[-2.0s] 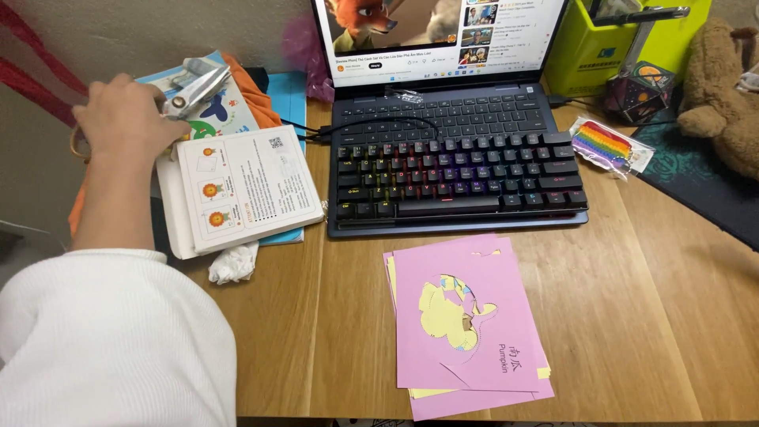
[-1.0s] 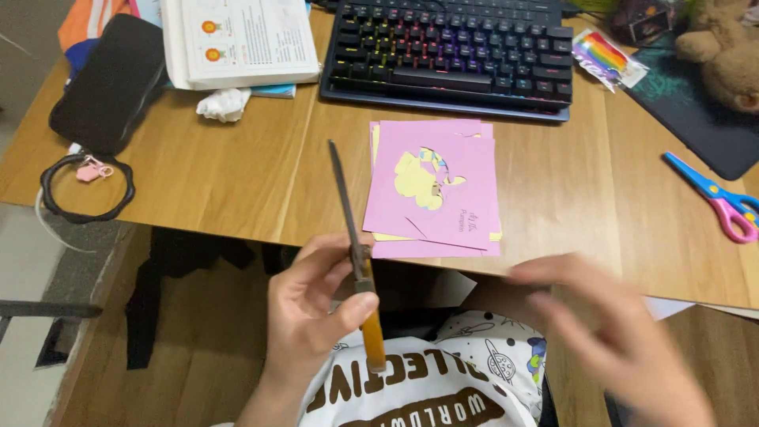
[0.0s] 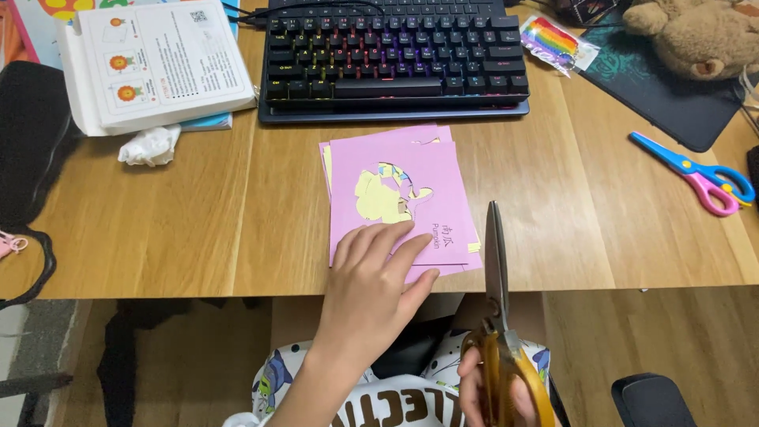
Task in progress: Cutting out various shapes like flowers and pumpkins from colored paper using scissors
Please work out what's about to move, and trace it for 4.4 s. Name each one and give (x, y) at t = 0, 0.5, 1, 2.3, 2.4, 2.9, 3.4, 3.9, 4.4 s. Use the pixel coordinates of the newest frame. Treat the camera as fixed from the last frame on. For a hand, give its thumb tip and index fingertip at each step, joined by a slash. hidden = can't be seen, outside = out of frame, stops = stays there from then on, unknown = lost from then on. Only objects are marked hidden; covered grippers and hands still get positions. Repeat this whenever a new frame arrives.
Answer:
large gold-handled scissors: (500, 334) (495, 357) (467, 352) (468, 149) (451, 76) (443, 58) (438, 86) (430, 76) (438, 90)
pink paper sheet with pumpkin cutout: (396, 199) (388, 196) (376, 226) outside outside outside outside stops
left hand: (431, 271)/(427, 238) (412, 249)/(411, 238) (391, 286)/(388, 278) (418, 39)/(423, 22) outside outside (381, 29)/outside (375, 32)/outside (383, 34)/outside
right hand: (514, 380)/(461, 373) (543, 397)/(492, 396) (460, 366)/(432, 387) (472, 173)/(417, 203) (463, 108)/(411, 140) (473, 69)/(402, 121) (470, 106)/(404, 140) (460, 94)/(398, 137) (465, 113)/(404, 139)

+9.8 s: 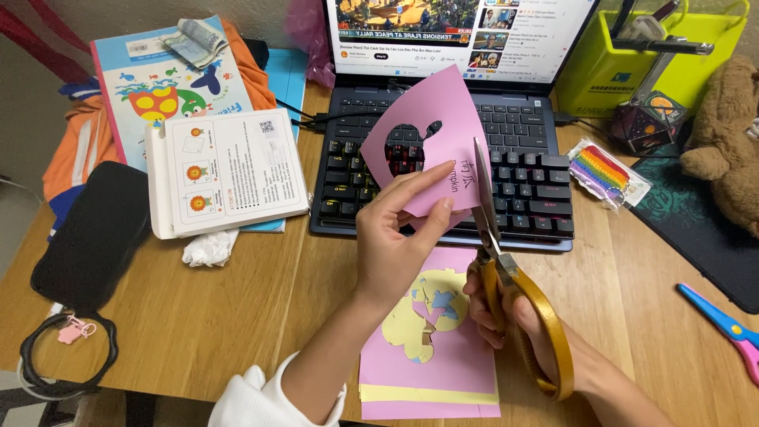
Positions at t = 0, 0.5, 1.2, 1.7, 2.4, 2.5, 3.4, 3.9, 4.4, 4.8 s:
large gold-handled scissors: (496, 255) (492, 252) (503, 251) (501, 250) (500, 249) (499, 248) (505, 248) (504, 246) (518, 243) (516, 243)
pink paper sheet with pumpkin cutout: (429, 140) (422, 139) (440, 152) (439, 150) (436, 146) (435, 143) (448, 152) (449, 147) (468, 159) (467, 157)
left hand: (446, 200)/(449, 168) (443, 197)/(445, 164) (456, 209)/(461, 174) (456, 207)/(460, 173) (455, 208)/(458, 172) (455, 207)/(458, 172) (462, 214)/(466, 176) (463, 213)/(466, 177) (477, 227)/(484, 192) (477, 226)/(483, 190)
right hand: (517, 300)/(465, 298) (511, 294)/(478, 307) (525, 295)/(468, 298) (523, 292)/(475, 301) (516, 292)/(480, 301) (515, 291)/(481, 302) (522, 289)/(481, 300) (519, 291)/(482, 298) (535, 283)/(484, 292) (529, 283)/(487, 290)

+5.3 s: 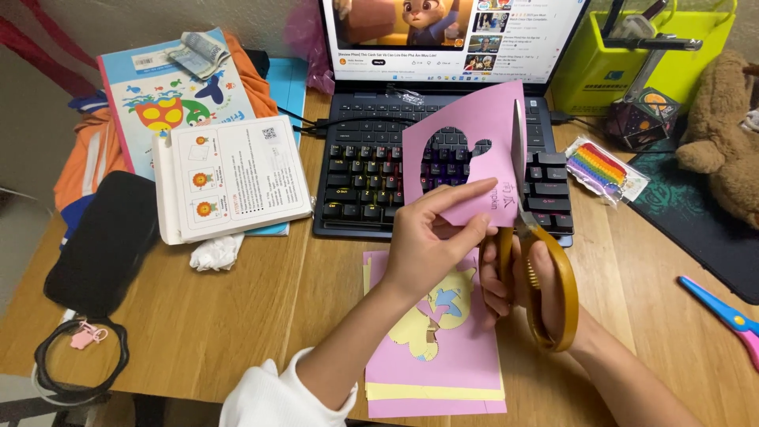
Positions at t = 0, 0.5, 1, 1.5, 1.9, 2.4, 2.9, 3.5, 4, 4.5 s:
large gold-handled scissors: (522, 221) (511, 171) (514, 193) (512, 201) (507, 201) stops
pink paper sheet with pumpkin cutout: (467, 157) (461, 109) (464, 129) (458, 136) (454, 134) (448, 135) stops
left hand: (486, 215)/(493, 181) (478, 174)/(482, 132) (469, 189)/(463, 177) (465, 184)/(470, 193) (463, 183)/(467, 192) (459, 182)/(465, 177) (457, 184)/(465, 182) stops
right hand: (543, 237)/(487, 258) (535, 182)/(478, 210) (536, 216)/(479, 234) (528, 223)/(475, 242) (517, 220)/(474, 245) (512, 219)/(474, 246) (510, 221)/(475, 247) stops

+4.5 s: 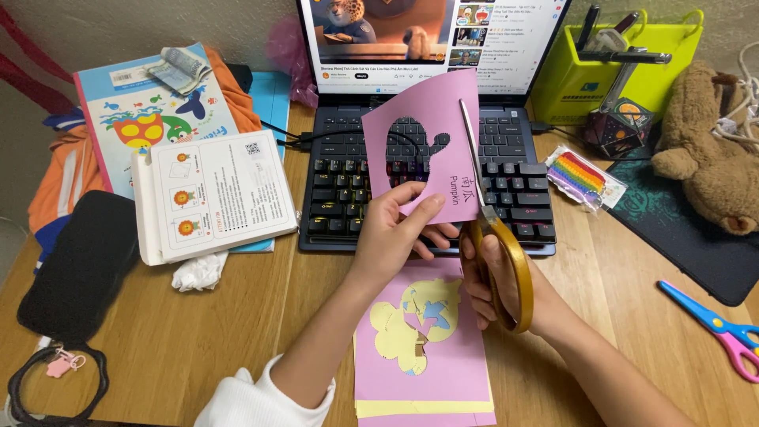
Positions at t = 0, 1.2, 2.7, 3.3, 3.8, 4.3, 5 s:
large gold-handled scissors: (485, 212) (481, 214) (449, 238) stops
pink paper sheet with pumpkin cutout: (426, 148) (423, 149) (397, 121) (378, 115) (373, 115) (375, 115) (389, 115)
left hand: (441, 200)/(448, 200) (439, 197)/(443, 198) (396, 168)/(403, 174) (372, 157)/(382, 156) (369, 157)/(379, 156) (373, 158)/(381, 161) (386, 164)/(393, 167)
right hand: (487, 232)/(462, 256) (481, 236)/(461, 260) (453, 259)/(450, 292) (456, 270)/(445, 289) (459, 278)/(441, 287) (446, 271)/(456, 294) (446, 274)/(445, 289)

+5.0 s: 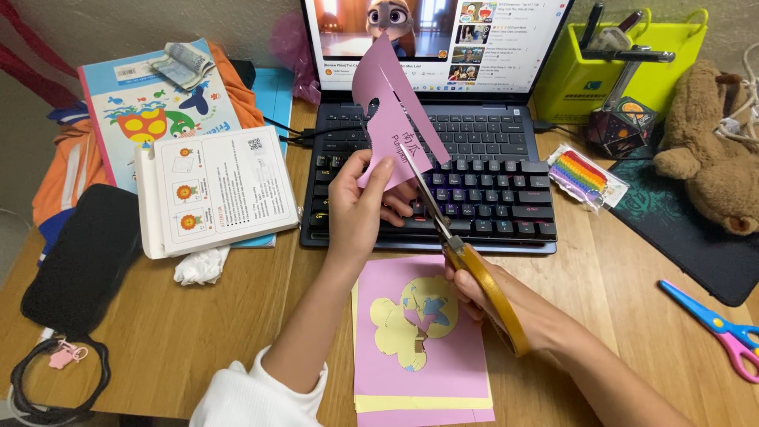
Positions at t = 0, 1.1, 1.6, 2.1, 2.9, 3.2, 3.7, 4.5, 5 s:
large gold-handled scissors: (451, 242) (486, 230) (477, 239) (469, 233) stops
pink paper sheet with pumpkin cutout: (393, 113) (382, 118) (384, 115) (399, 121) (408, 124) stops
left hand: (389, 162)/(396, 165) (374, 154)/(384, 157) (381, 159)/(389, 163) (394, 166)/(404, 172) (404, 171)/(407, 182) (408, 174)/(410, 188) stops
right hand: (448, 272)/(446, 287) (513, 265)/(490, 291) (496, 275)/(491, 297) (476, 259)/(468, 283) (469, 256)/(461, 281) (468, 253)/(462, 282) stops

